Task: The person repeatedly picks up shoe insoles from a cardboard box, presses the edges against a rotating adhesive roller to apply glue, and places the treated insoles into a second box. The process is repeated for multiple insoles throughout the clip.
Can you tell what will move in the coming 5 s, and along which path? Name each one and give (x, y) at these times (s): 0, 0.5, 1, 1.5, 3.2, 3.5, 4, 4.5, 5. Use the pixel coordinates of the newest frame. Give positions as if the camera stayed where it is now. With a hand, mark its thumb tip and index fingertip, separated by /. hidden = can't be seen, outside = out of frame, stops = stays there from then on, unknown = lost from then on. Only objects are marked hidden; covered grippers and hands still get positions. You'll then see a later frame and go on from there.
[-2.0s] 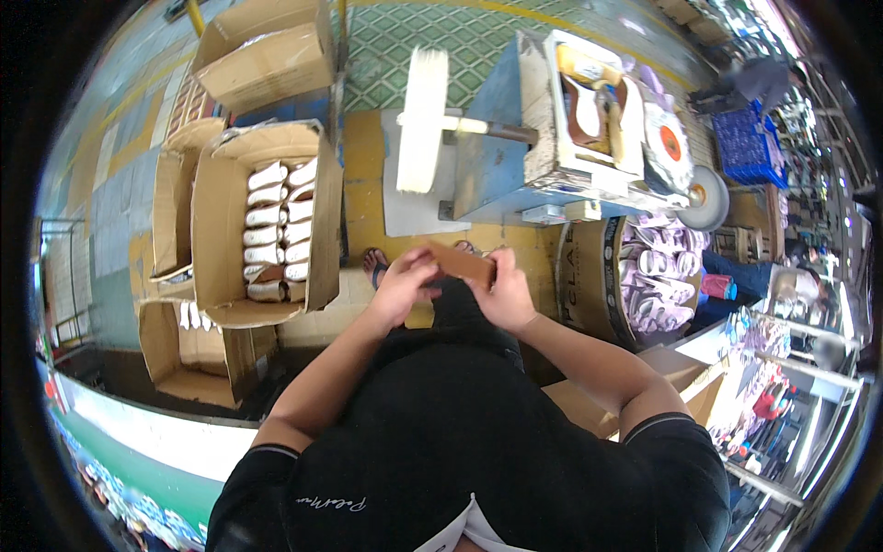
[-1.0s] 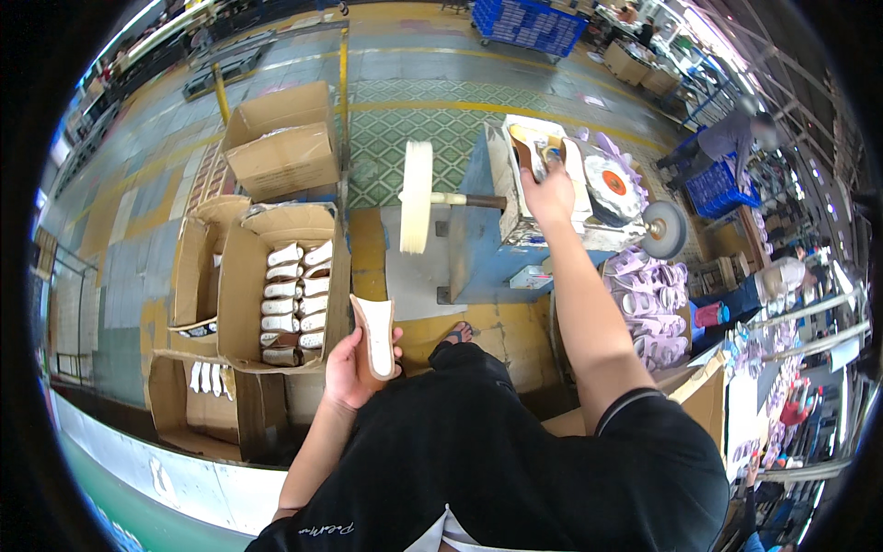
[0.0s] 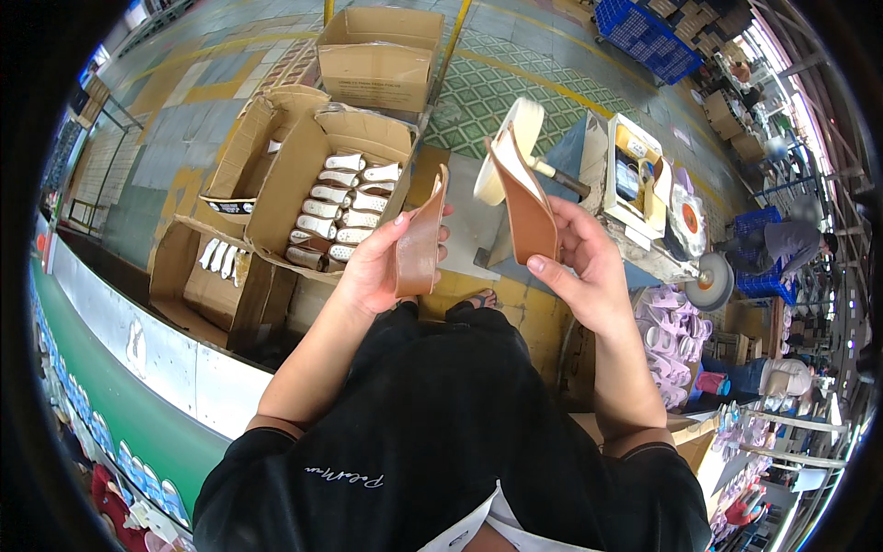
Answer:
brown and white wedge sole: (421, 241) (417, 282) (460, 260) (429, 252) (398, 266) hidden hidden hidden hidden
brown and white wedge sole: (524, 200) (433, 295) (444, 250) (418, 246) (415, 270) (375, 260) (315, 261) (301, 260) (308, 249)
left hand: (398, 214)/(447, 211) (407, 219)/(467, 276) (452, 257)/(463, 246) (428, 245)/(432, 238) (415, 275)/(406, 247) (371, 246)/(372, 238) (318, 256)/(320, 262) (322, 255)/(311, 263) (303, 246)/(308, 255)
right hand: (530, 258)/(540, 203) (493, 282)/(452, 258) (559, 194)/(562, 172) (629, 192)/(633, 184) (484, 249)/(461, 251) (492, 276)/(472, 280) (503, 312)/(498, 318) (500, 313)/(496, 320) (519, 325)/(517, 329)

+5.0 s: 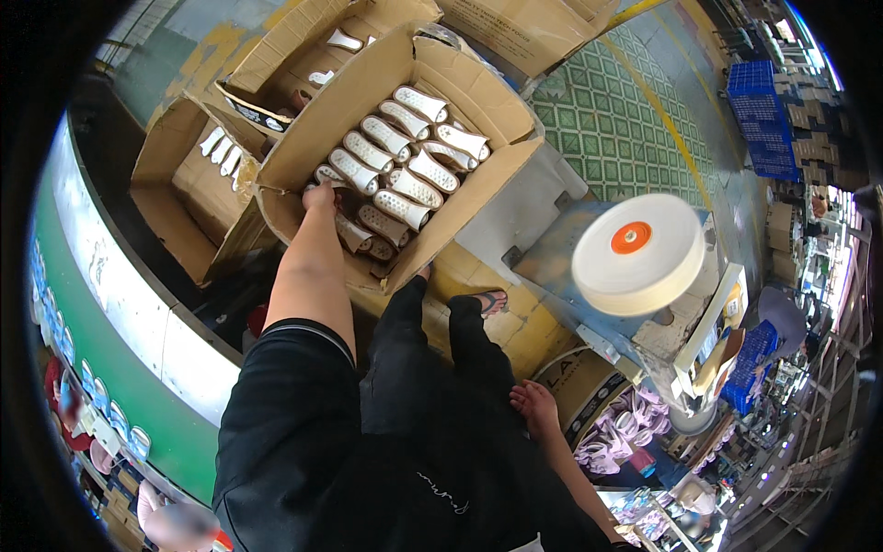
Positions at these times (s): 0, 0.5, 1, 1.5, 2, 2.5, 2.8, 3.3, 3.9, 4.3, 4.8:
brown and white wedge sole: hidden hidden hidden hidden (564, 542) (545, 512) (540, 504) outside (565, 424) (570, 393) (558, 394)
brown and white wedge sole: hidden hidden hidden hidden hidden hidden hidden outside (613, 496) (602, 458) (585, 470)
left hand: (328, 177)/(330, 189) (329, 189)/(326, 190) (332, 179)/(307, 191) (386, 174)/(363, 173) (493, 347)/(495, 337) (495, 362)/(506, 355) (487, 378)/(498, 370) (561, 466)/(580, 450) (605, 394)/(606, 396) (600, 395)/(602, 375) (592, 424)/(586, 369)
right hand: (528, 382)/(522, 380) (506, 377)/(504, 375) (503, 376)/(502, 374) (558, 415)/(566, 400) (566, 547)/(558, 551) (532, 520)/(546, 520) (528, 511)/(537, 514) outside (583, 453)/(619, 420) (601, 436)/(616, 430) (608, 418)/(613, 417)

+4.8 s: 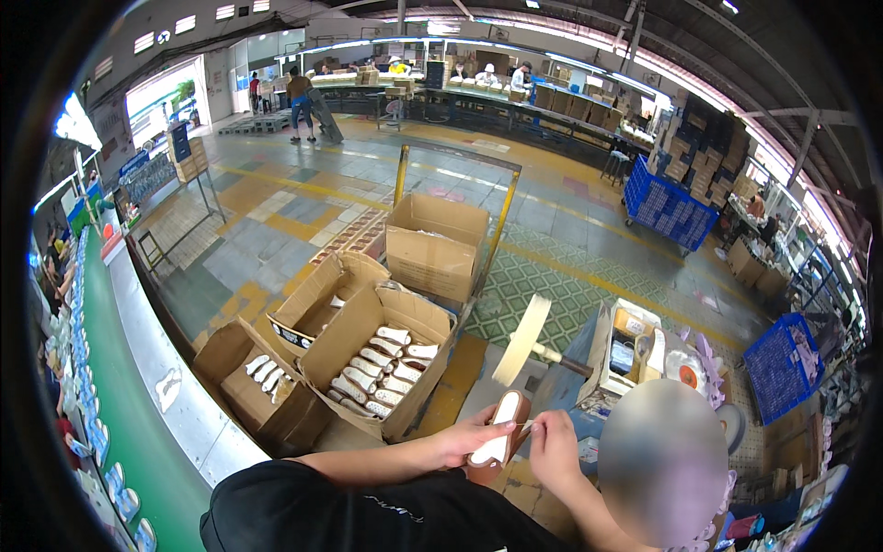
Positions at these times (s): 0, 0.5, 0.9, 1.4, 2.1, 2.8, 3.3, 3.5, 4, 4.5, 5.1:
brown and white wedge sole: (498, 433) (498, 441) (451, 405) (453, 410) (463, 399) (463, 416) (473, 404) (473, 407) (512, 429) (550, 422) (540, 411)
brown and white wedge sole: (512, 440) (510, 455) (464, 422) (468, 429) (507, 407) (621, 354) (629, 357) stops
thin rubber band: (526, 425) (543, 409) hidden hidden hidden hidden hidden hidden hidden hidden hidden
left hand: (514, 423)/(514, 412) (496, 446)/(525, 421) (448, 385)/(479, 398) (452, 390)/(477, 404) (459, 388)/(491, 381) (464, 408)/(484, 403) (481, 412)/(481, 380) (473, 410)/(472, 379) (497, 429)/(509, 396) (525, 411)/(535, 397) (513, 435)/(533, 420)
right hand: (536, 423)/(541, 423) (546, 412)/(541, 415) (550, 405)/(550, 406) (629, 364)/(629, 359) (505, 420)/(508, 414) (610, 373)/(633, 360) (475, 440)/(496, 409) (492, 438)/(495, 425) (543, 453)/(546, 428) (580, 435)/(580, 426) (567, 439)/(556, 409)

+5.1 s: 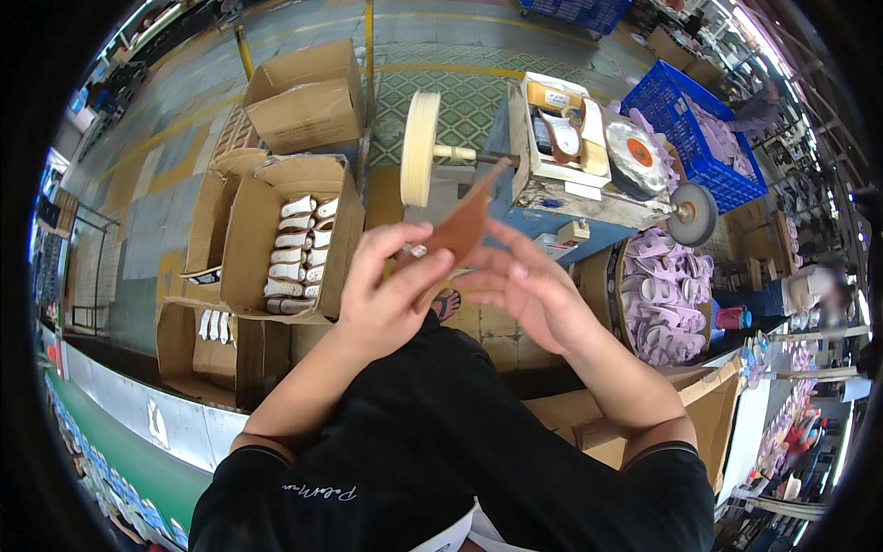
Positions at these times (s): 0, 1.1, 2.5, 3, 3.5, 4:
brown and white wedge sole: (458, 232) (387, 265) (372, 235) (364, 232) (375, 234) (382, 253)
left hand: (435, 276)/(446, 252) (379, 292)/(363, 217) (360, 247)/(362, 217) (369, 243)/(366, 215) (371, 249)/(370, 219) (357, 276)/(347, 226)
right hand: (506, 264)/(480, 221) (439, 229)/(443, 237) (444, 264)/(441, 255) (405, 236)/(411, 229) (406, 243)/(409, 199) (406, 282)/(423, 195)

